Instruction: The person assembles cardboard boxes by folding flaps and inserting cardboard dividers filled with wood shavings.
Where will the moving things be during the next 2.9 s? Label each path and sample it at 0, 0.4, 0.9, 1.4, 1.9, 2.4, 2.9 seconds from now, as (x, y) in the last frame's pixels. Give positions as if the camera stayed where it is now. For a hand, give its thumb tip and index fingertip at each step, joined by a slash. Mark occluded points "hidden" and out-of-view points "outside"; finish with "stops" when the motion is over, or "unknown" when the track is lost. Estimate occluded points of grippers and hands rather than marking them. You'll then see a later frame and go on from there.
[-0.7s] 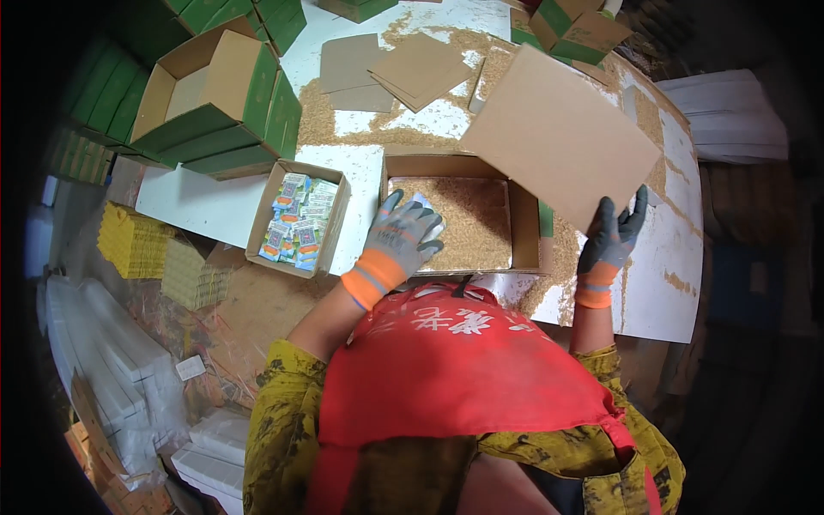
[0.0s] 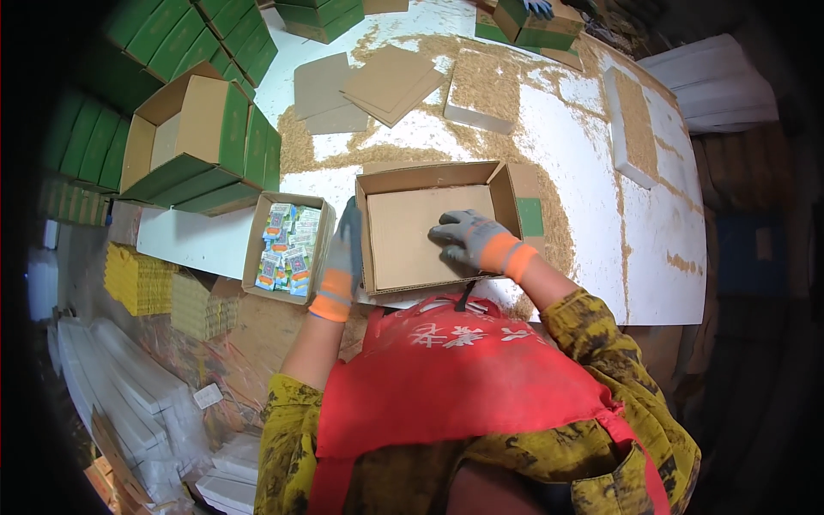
green and brown cardboard box: (435, 229) (431, 232) (363, 117) (166, 109) (163, 121) stops
flattened green and brown carton: (527, 216) (527, 216) (527, 216) (527, 216) (527, 216) (456, 207) (548, 168)
left hand: (360, 214)/(352, 199) (405, 240)/(387, 230) (200, 199)/(198, 183) (141, 192)/(157, 173) (142, 212)/(141, 205) (377, 216)/(357, 216) (324, 177)/(282, 158)
right hand: (455, 250)/(438, 232) (470, 237)/(488, 214) (455, 139)/(425, 140) (206, 86)/(237, 80) (285, 138)/(301, 126) (513, 212)/(536, 203) (556, 198)/(552, 185)

